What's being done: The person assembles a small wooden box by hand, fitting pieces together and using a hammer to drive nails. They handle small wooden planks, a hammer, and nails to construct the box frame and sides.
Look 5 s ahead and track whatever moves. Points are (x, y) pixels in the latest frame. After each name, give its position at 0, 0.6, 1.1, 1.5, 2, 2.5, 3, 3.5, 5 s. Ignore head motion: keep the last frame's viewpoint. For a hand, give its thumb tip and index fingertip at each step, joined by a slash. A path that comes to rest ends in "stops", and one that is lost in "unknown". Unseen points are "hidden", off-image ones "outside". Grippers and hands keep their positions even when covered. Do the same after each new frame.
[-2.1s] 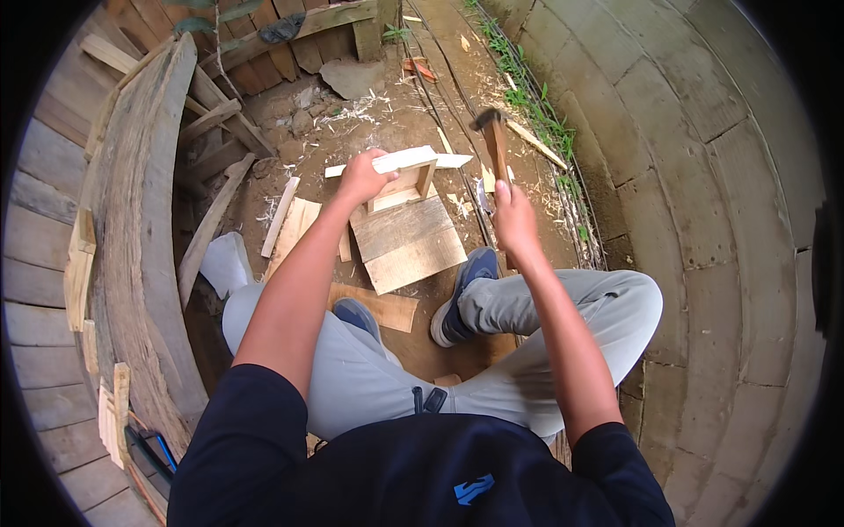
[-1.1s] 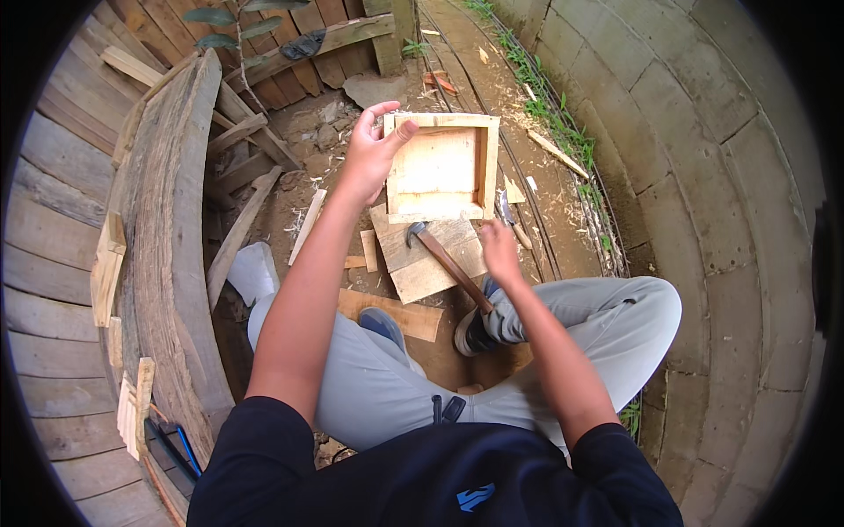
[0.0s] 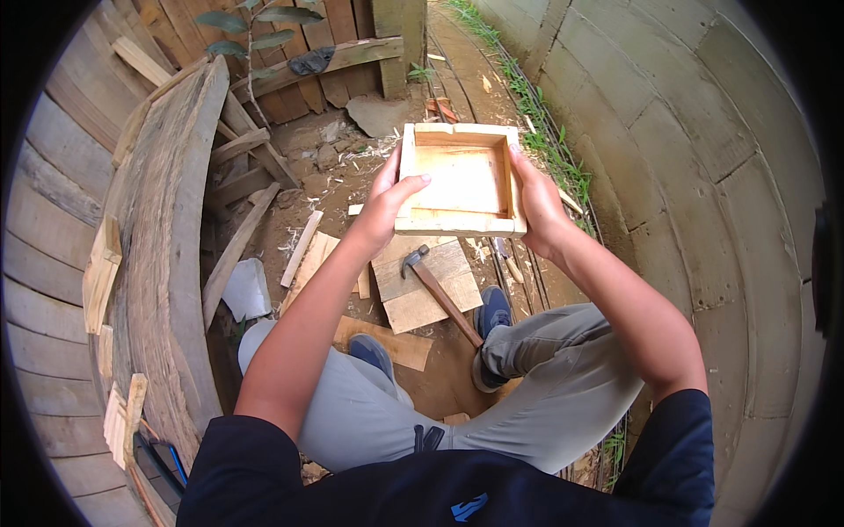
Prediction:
small wooden box: (460, 179) (415, 207) (421, 213) (431, 230) (433, 229) (432, 230) (423, 216) (434, 190) (464, 177)
claw hammer with wooden handle: (440, 295) (435, 284) (479, 302) (506, 238) (482, 220) (475, 235) (508, 240) (443, 277) (456, 282)
left hand: (428, 173)/(416, 138) (411, 198)/(397, 184) (420, 211)/(407, 185) (435, 233)/(427, 204) (436, 229)/(427, 206) (436, 231)/(423, 207) (412, 203)/(406, 185) (400, 165)/(405, 163) (439, 195)/(417, 168)
right hand: (512, 149)/(491, 157) (455, 327)/(457, 305) (497, 327)/(504, 312) (512, 267)/(515, 273) (501, 251)/(513, 261) (487, 263)/(500, 266) (506, 268)/(516, 269) (460, 303)/(465, 285) (486, 181)/(507, 120)

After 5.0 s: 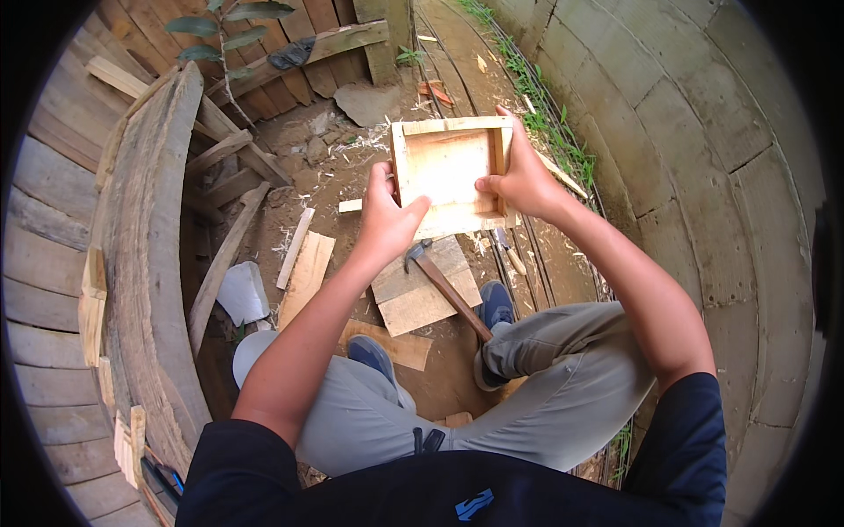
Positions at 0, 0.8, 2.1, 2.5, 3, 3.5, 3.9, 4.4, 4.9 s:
small wooden box: (452, 177) (445, 177) (372, 207) (418, 262) (404, 265) (404, 265) (404, 265) (404, 265) (413, 261)
claw hammer with wooden handle: (448, 291) (448, 291) (449, 285) (491, 265) (374, 258) (336, 280) (370, 259) (384, 198) (448, 228)
left hand: (426, 197)/(401, 167) (417, 196)/(400, 165) (357, 218)/(343, 216) (393, 246)/(369, 235) (361, 188)/(366, 169) (335, 189)/(340, 180) (341, 197)/(343, 188) (331, 194)/(346, 176) (402, 269)/(374, 253)
right hand: (478, 179)/(500, 109) (463, 196)/(500, 117) (461, 285)/(475, 284) (507, 207)/(506, 218) (426, 201)/(426, 221) (395, 242)/(401, 254) (433, 214)/(441, 229) (443, 156)/(453, 171) (463, 227)/(473, 226)

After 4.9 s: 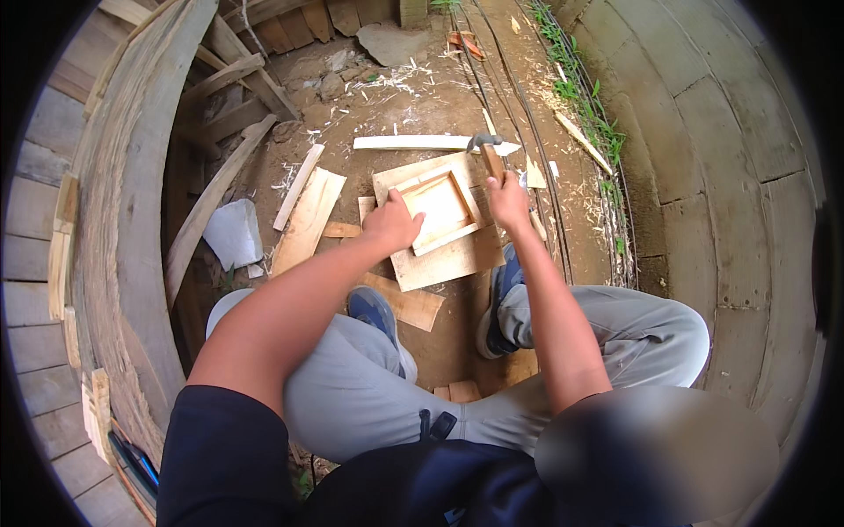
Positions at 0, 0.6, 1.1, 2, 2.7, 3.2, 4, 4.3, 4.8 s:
small wooden box: (438, 207) (400, 176) (465, 121) (623, 129) (539, 183) (543, 190) (530, 168) (531, 165) (528, 155)
claw hammer with wooden handle: (496, 169) (493, 185) (535, 248) stops
left hand: (421, 216)/(389, 195) (356, 168)/(350, 155) (407, 111)/(392, 100) (455, 130)/(452, 136) (494, 174)/(491, 145) (500, 200)/(494, 153) (494, 184)/(507, 143) (489, 180)/(507, 140) (484, 171)/(507, 134)
right hand: (492, 178)/(501, 179) (465, 196)/(475, 192) (483, 123)/(481, 120) (645, 127)/(623, 121) (558, 163)/(586, 87) (557, 199)/(547, 165) (555, 190)/(548, 147) (554, 187)/(556, 147) (556, 184)/(563, 151)

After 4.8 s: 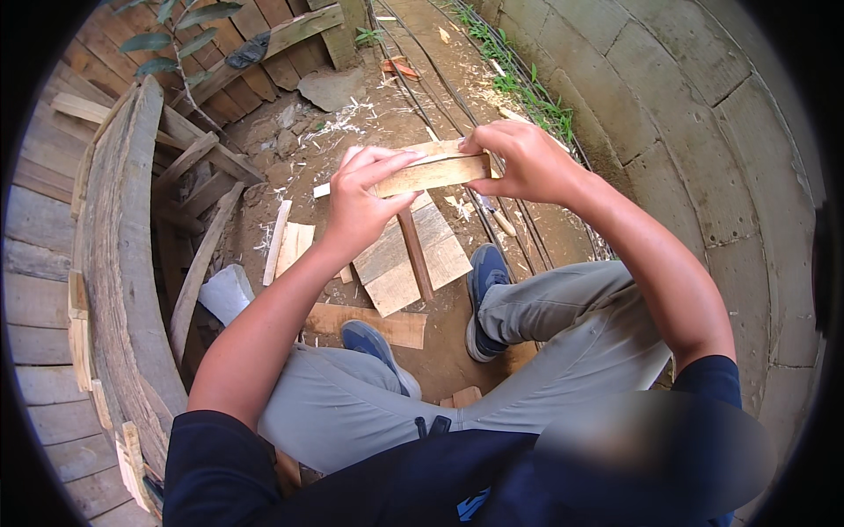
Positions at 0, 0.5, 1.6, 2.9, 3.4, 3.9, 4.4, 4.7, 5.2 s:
small wooden box: (430, 170) (431, 167) (456, 231) (434, 176) (430, 168) (431, 171) (430, 169) (406, 166) (309, 155)
left hand: (410, 193)/(418, 155) (417, 185)/(411, 142) (417, 173)/(420, 190) (420, 198)/(417, 157) (410, 188)/(414, 145) (412, 191)/(417, 149) (412, 190)/(419, 146) (385, 167)/(378, 127) (306, 122)/(297, 99)
right hand: (479, 184)/(475, 151) (472, 175)/(463, 135) (462, 155)/(458, 171) (468, 186)/(456, 150) (472, 178)/(458, 147) (467, 180)/(448, 146) (462, 180)/(448, 145) (441, 150)/(432, 101) (493, 221)/(492, 217)

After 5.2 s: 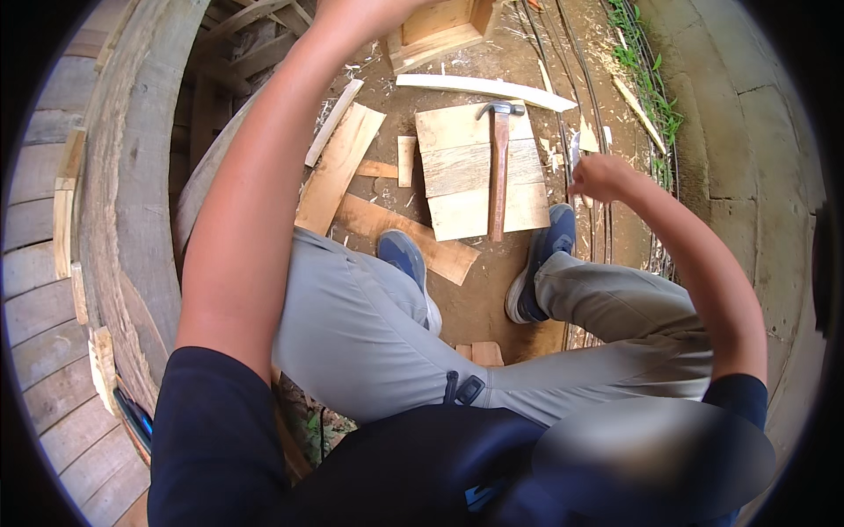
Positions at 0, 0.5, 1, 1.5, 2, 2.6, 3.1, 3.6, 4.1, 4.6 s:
small wooden box: (442, 29) (431, 54) (456, 61) (481, 115) (443, 137) (469, 145) (462, 141) (464, 143) (456, 113) (421, 32)
tiny wood chip: (557, 161) (557, 161) (560, 159) (585, 152) (532, 141) (482, 126) (469, 125) (478, 123) (554, 120) (529, 157)
left hand: outside (432, 30)/outside (453, 46)/(444, 13) (456, 113)/(464, 82) (417, 148)/(434, 114) (447, 156)/(465, 124) (451, 159)/(464, 123) (457, 158)/(476, 123) (450, 110)/(456, 86) outside
right hand: (587, 187)/(587, 183) (570, 165)/(565, 155) (563, 168)/(560, 161) (582, 155)/(586, 147) (544, 151)/(538, 136) (499, 127)/(493, 117) (491, 129)/(485, 120) (496, 129)/(493, 119) (547, 124)/(553, 124) (429, 168)/(432, 162)

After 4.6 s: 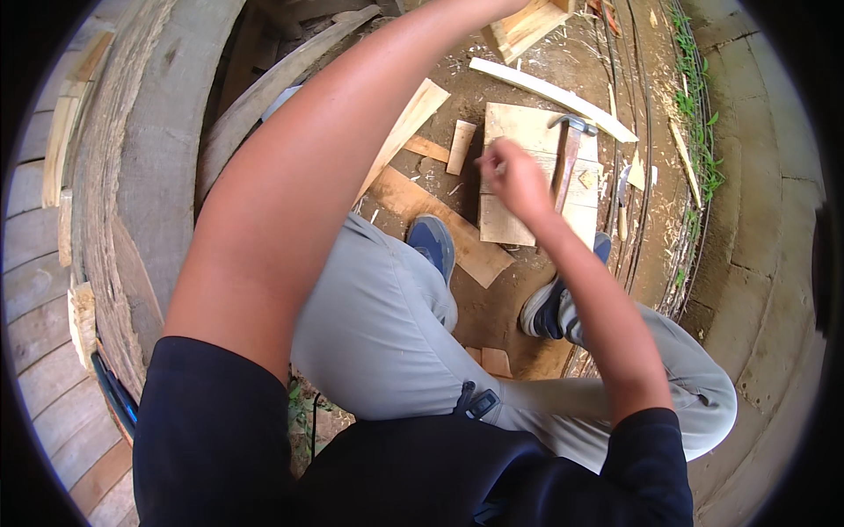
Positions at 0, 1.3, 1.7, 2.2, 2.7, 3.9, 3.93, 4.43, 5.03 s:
small wooden box: (530, 24) outside (520, 18) (513, 26) (526, 11) (588, 117) (590, 120) (555, 57) (553, 82)
short thin rectangular wood slat: (460, 148) hidden (448, 133) (412, 154) (509, 144) (514, 175) stops
triangular wood scrap: (637, 173) (637, 173) (637, 173) (637, 173) (637, 173) (658, 161) (658, 157) (562, 181) (486, 213)
left hand: outside outside outside outside outside (569, 118)/(587, 86) (572, 122)/(590, 90) (536, 61)/(554, 27) (540, 82)/(558, 46)
right hand: (482, 164)/(487, 158) (442, 142)/(443, 137) (435, 151)/(435, 149) (430, 180)/(435, 165) (525, 168)/(527, 160) (661, 169)/(668, 168) (666, 166)/(673, 162) (587, 170)/(578, 182) (504, 212)/(507, 207)

